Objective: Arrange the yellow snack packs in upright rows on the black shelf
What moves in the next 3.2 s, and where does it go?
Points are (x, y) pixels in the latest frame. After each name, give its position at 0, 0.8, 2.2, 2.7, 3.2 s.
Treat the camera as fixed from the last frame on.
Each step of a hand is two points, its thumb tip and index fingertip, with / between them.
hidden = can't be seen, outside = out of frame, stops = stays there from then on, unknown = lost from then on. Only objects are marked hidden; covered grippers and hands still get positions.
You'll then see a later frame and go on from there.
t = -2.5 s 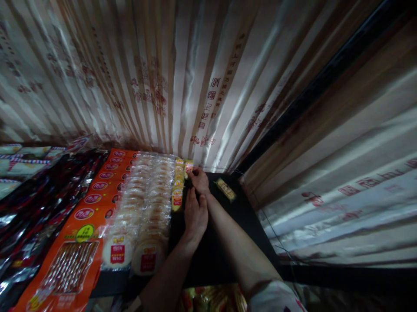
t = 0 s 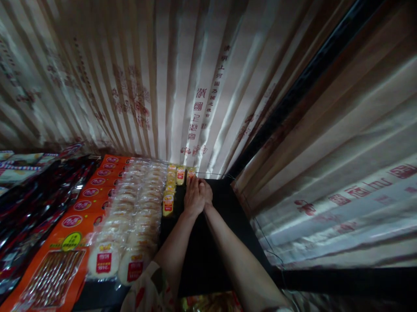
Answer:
right hand: (191, 188)/(188, 181) (191, 181)/(191, 179) outside outside outside

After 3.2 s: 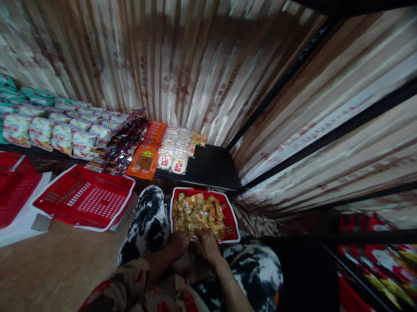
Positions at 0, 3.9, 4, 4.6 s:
left hand: (188, 240)/(190, 240) (180, 220)/(180, 219) (182, 210)/(183, 209) unknown
right hand: (197, 239)/(194, 238) (192, 212)/(187, 212) (196, 204)/(192, 203) (189, 194)/(187, 193)

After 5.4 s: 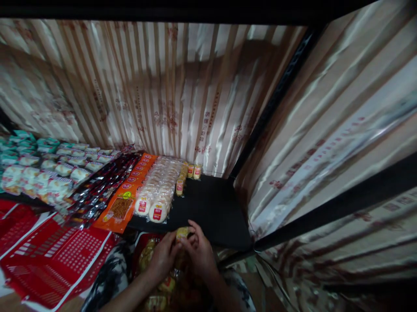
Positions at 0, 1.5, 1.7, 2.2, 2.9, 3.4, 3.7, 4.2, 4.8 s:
yellow snack pack: (183, 233) (206, 174) stops
yellow snack pack: hidden hidden hidden hidden hidden hidden hidden (177, 262) (203, 221)
left hand: (179, 243)/(182, 235) (204, 183)/(203, 174) (204, 184)/(203, 175) (205, 187)/(204, 179) (184, 264)/(191, 263) (180, 257)/(183, 252) (179, 255)/(183, 249) (172, 275)/(174, 263) (197, 227)/(200, 219)
right hand: (183, 238)/(188, 222) (208, 173)/(208, 172) (207, 173)/(208, 171) (210, 175)/(210, 175) (189, 253)/(182, 249) (184, 255)/(182, 248) (182, 250)/(182, 254) (183, 275)/(184, 274) (204, 231)/(206, 220)

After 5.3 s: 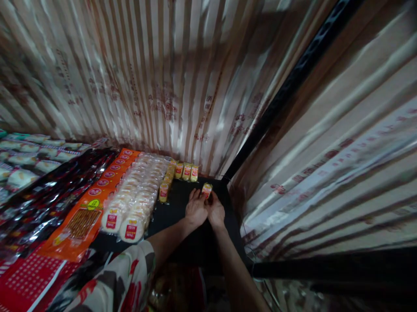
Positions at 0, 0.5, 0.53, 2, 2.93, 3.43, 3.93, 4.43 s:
yellow snack pack: (207, 191) (206, 177) (206, 177) (201, 175) stops
yellow snack pack: hidden hidden hidden hidden hidden hidden outside (176, 261)
left hand: (203, 202)/(205, 194) (198, 190)/(197, 177) (198, 190)/(197, 177) (190, 232)/(194, 224) (168, 303)/(174, 285) outside/(171, 289) (167, 311)/(172, 299) (176, 262)/(178, 254)
right hand: (206, 199)/(210, 192) (207, 183)/(210, 177) (207, 182)/(210, 177) (195, 220)/(191, 211) unknown

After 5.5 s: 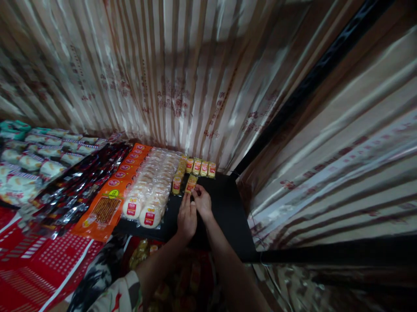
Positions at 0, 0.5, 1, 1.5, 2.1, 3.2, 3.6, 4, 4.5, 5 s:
yellow snack pack: (191, 185) (191, 170) stops
yellow snack pack: hidden hidden hidden hidden hidden hidden (165, 270) (181, 255) (197, 213) (192, 182)
left hand: (192, 203)/(191, 195) (193, 185)/(192, 179) (192, 182)/(192, 175) (192, 181)/(192, 176) (187, 223)/(192, 223) unknown
right hand: (193, 190)/(192, 187) (194, 175)/(192, 174) (192, 174)/(194, 170) (193, 177)/(193, 171) (193, 226)/(190, 218) (181, 267)/(175, 259) (179, 270)/(175, 260) (185, 261)/(185, 250) (200, 217)/(200, 208) (195, 188)/(196, 180)

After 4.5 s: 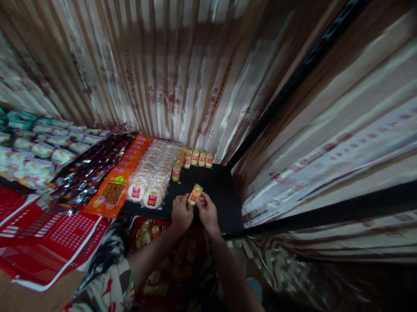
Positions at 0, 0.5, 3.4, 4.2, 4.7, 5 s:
yellow snack pack: (195, 195) (191, 170) (186, 166) stops
yellow snack pack: hidden hidden hidden (183, 219) (189, 187) (190, 175)
left hand: (188, 205)/(189, 195) (190, 186)/(190, 177) unknown
right hand: (197, 199)/(197, 192) (193, 175)/(194, 169) (181, 247)/(179, 243) (186, 230)/(188, 220) unknown

